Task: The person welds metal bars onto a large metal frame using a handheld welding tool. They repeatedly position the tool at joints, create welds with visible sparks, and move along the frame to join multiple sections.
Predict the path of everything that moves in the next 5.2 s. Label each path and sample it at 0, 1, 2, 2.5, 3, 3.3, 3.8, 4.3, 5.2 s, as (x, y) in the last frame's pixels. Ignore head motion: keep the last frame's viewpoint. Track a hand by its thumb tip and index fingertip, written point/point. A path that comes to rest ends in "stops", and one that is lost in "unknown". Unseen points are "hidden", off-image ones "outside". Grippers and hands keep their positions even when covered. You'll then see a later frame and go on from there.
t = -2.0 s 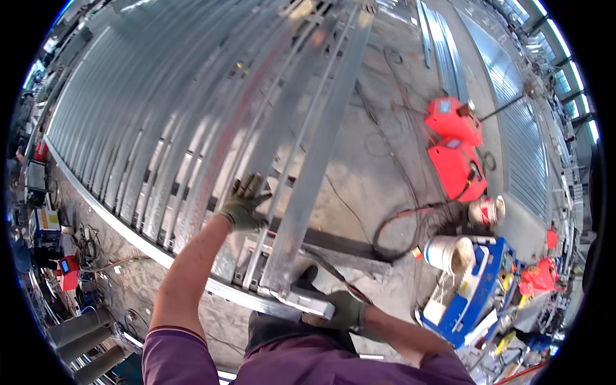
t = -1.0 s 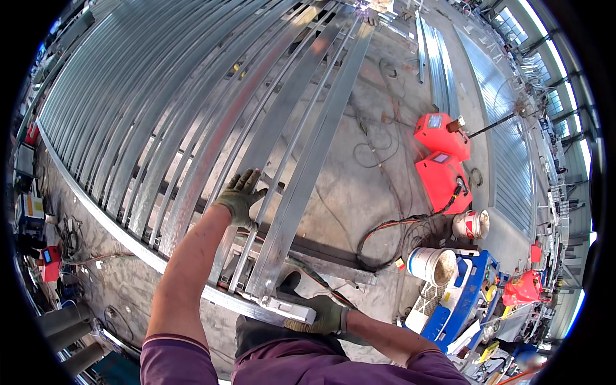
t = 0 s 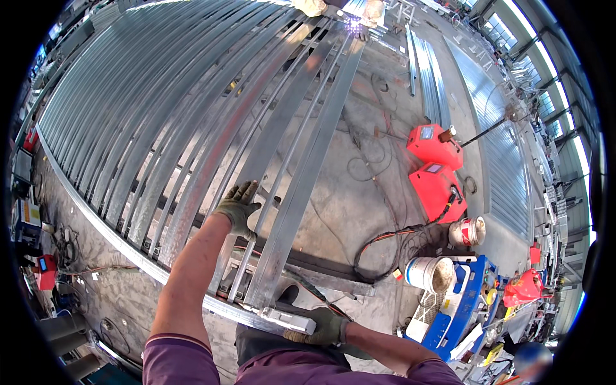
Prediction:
silver handheld welding gun: (290, 321) (302, 305) (299, 304) (317, 293) (301, 303) (296, 300) (293, 298) (289, 301) (297, 295)
right hand: (291, 339)/(283, 309) (302, 325)/(303, 312) (297, 321)/(298, 311) (314, 313)/(307, 300) (301, 323)/(294, 309) (295, 320)/(287, 307) (291, 316)/(282, 304) (285, 315)/(277, 300) (297, 313)/(290, 301)

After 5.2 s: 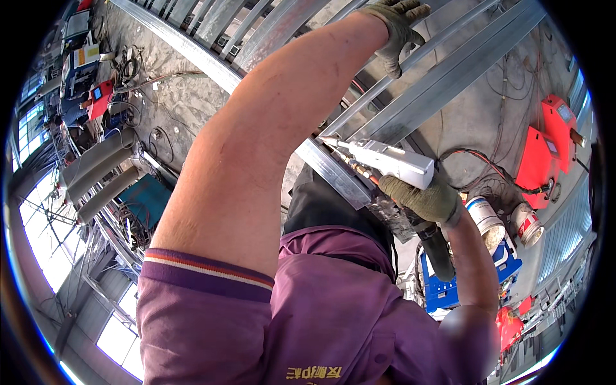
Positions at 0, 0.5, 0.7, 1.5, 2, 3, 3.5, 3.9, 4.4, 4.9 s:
left hand: (391, 70)/(421, 44) (393, 77)/(423, 43) (392, 76)/(422, 45) (389, 54)/(418, 33) unknown
right hand: (383, 186)/(380, 163) (375, 186)/(370, 163) (374, 185)/(369, 162) (372, 185)/(368, 157) (373, 186)/(370, 156) (377, 185)/(375, 162) (375, 187)/(372, 165) (373, 188)/(371, 167) (374, 189)/(376, 168) (374, 191)/(376, 169)

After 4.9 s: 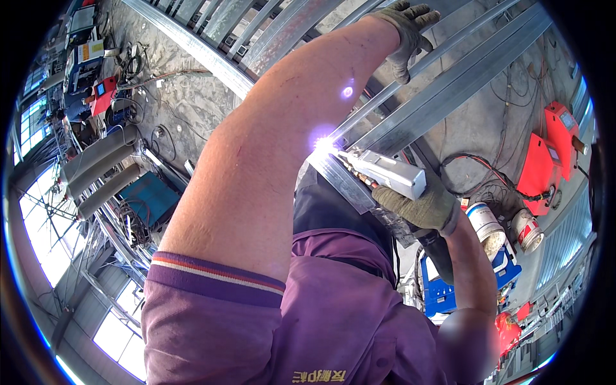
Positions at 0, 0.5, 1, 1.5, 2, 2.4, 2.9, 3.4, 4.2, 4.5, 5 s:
silver handheld welding gun: (390, 173) (391, 180) (383, 212) (361, 208) (357, 211) (381, 224) (421, 232) (423, 230) (423, 227) (418, 225) (405, 222)
right hand: (377, 198)/(380, 176) (378, 201)/(379, 180) (362, 235)/(370, 213) (332, 236)/(340, 216) (339, 230)/(349, 207) (362, 241)/(369, 219) (399, 246)/(403, 236) (401, 242)/(407, 233) (401, 239)/(405, 231) (394, 238)/(403, 225) (385, 233)/(391, 219)

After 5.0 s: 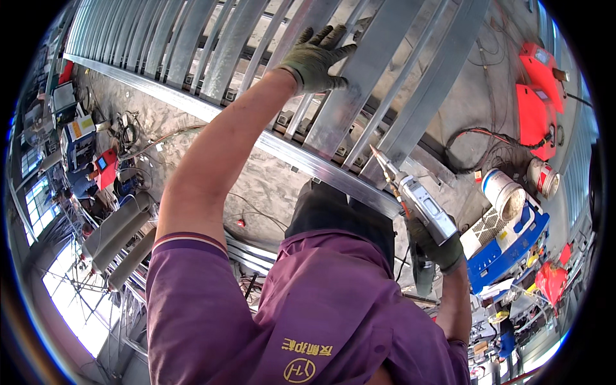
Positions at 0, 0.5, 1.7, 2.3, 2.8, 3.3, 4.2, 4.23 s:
silver handheld welding gun: (425, 208) (414, 186) (387, 196) (389, 196) (404, 208) (400, 206) (389, 205) (389, 205)
left hand: (345, 80)/(353, 41) (352, 84)/(357, 45) (321, 63)/(301, 30) (331, 74)/(311, 35) (327, 114)/(315, 76) (290, 88)/(279, 51) (273, 62)/(248, 35) (274, 62)/(248, 35)
right hand: (411, 223)/(412, 209) (401, 211)/(403, 192) (376, 219)/(377, 201) (377, 221)/(377, 201) (387, 228)/(388, 221) (381, 222)/(389, 206) (373, 224)/(378, 205) (374, 224)/(379, 206)

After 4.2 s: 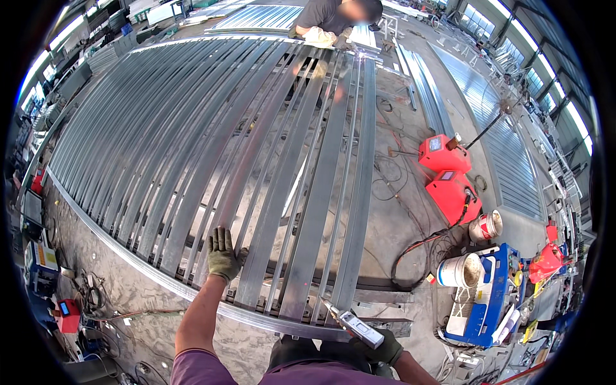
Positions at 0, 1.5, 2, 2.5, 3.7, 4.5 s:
silver handheld welding gun: (360, 329) (363, 321) (380, 308) (372, 307) (328, 299) (324, 302)
left hand: (244, 251)/(224, 229) (255, 256)/(230, 239) (228, 260)/(201, 241) (284, 269)/(267, 231) unknown
right hand: (355, 346)/(352, 334) (359, 338)/(358, 330) (372, 328)/(372, 320) (370, 325)/(365, 315) (331, 314)/(322, 308) (327, 319)/(318, 312)

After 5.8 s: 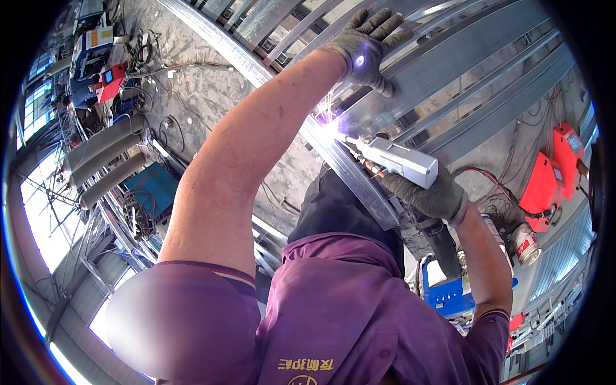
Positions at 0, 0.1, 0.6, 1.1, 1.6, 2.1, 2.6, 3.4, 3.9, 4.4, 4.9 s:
silver handheld welding gun: (399, 160) (399, 160) (401, 163) (403, 165) (405, 168) (407, 170) (409, 173) (411, 177) (413, 179) (413, 198) (407, 187)
right hand: (387, 184)/(383, 163) (387, 185)/(382, 164) (388, 188)/(384, 167) (391, 190)/(387, 170) (391, 194)/(389, 172) (394, 197)/(391, 174) (396, 199)/(393, 175) (400, 204)/(397, 178) (401, 205)/(400, 181) (400, 221)/(402, 204) (386, 194)/(398, 182)

